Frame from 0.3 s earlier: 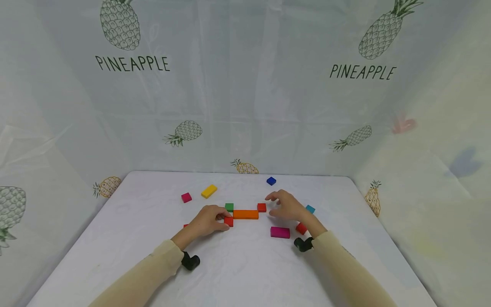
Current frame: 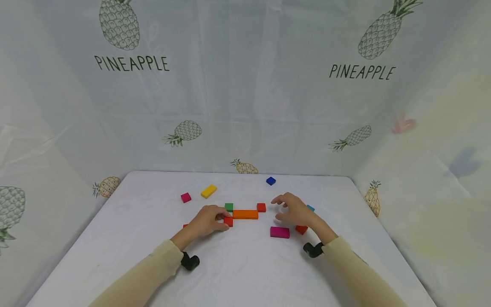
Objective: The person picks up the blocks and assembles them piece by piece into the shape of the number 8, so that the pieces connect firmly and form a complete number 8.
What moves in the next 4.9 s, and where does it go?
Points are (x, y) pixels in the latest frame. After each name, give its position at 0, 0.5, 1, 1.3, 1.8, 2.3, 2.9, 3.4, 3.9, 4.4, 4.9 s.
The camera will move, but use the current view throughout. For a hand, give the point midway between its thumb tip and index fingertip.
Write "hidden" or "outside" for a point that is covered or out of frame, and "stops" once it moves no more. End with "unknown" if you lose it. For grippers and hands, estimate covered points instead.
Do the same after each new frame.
red square block: (302, 229) (302, 229) (302, 229) (302, 229) (301, 227) (301, 227) (302, 227) (298, 223) (287, 217) (272, 215) (264, 217)
right hand: (276, 213) (286, 220) (298, 226) (301, 229) (302, 232) (302, 233) (301, 232) (298, 228) (287, 220) (270, 219) (263, 221)

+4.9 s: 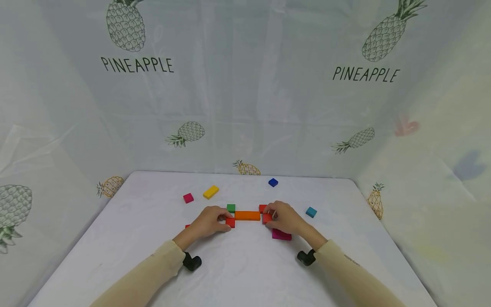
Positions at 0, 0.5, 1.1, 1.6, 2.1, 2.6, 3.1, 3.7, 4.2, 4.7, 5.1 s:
right hand: (266, 222) (265, 226) (264, 228) (263, 229) (264, 229) (264, 228) (264, 227) (264, 228) (264, 227) (279, 216) (298, 210)

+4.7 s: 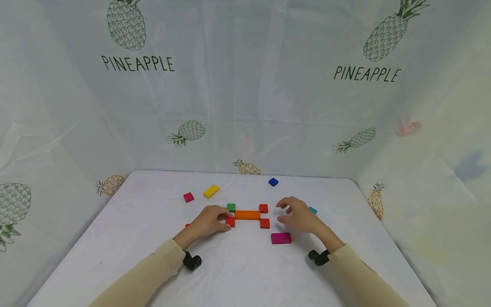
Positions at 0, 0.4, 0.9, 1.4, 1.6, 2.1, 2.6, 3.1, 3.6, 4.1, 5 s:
teal square block: (313, 210) (313, 210) (313, 210) (312, 211) (312, 211) (311, 211) (311, 211) (312, 210) (308, 212) (292, 215) (259, 226)
right hand: (279, 216) (298, 209) (307, 209) (312, 213) (314, 214) (314, 216) (315, 216) (316, 215) (311, 216) (294, 219) (259, 232)

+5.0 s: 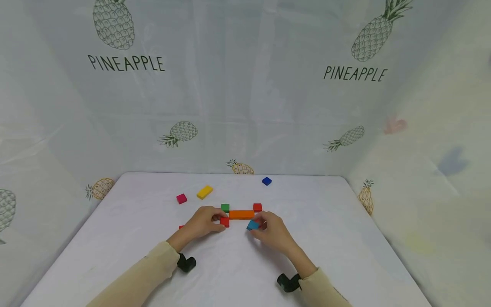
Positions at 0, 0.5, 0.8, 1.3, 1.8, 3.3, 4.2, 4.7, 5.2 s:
magenta rectangular block: (281, 235) (285, 234) (287, 234) (289, 233) stops

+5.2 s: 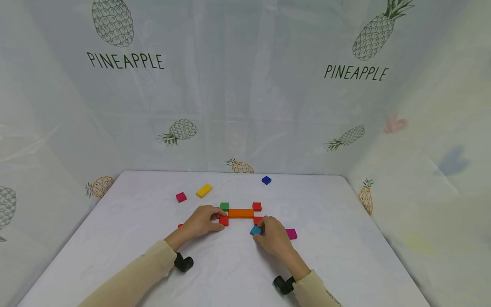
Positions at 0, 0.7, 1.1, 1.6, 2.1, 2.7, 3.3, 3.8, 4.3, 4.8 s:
red square block: (180, 225) (180, 225) (180, 225) (180, 225) (180, 225) (180, 225) (183, 229) (183, 229) (184, 230) (190, 231)
left hand: (225, 226) (225, 226) (224, 225) (205, 217) (187, 227) (184, 232) (183, 234) (183, 234) (184, 235) (190, 236)

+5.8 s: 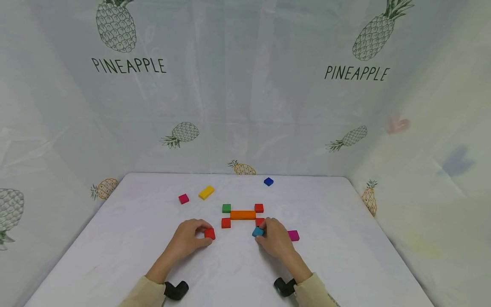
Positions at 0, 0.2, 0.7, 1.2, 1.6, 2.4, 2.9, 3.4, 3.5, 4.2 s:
red square block: (209, 234) (213, 234) (221, 234) (226, 234) stops
left hand: (211, 239) (215, 239) (224, 240) (229, 239) stops

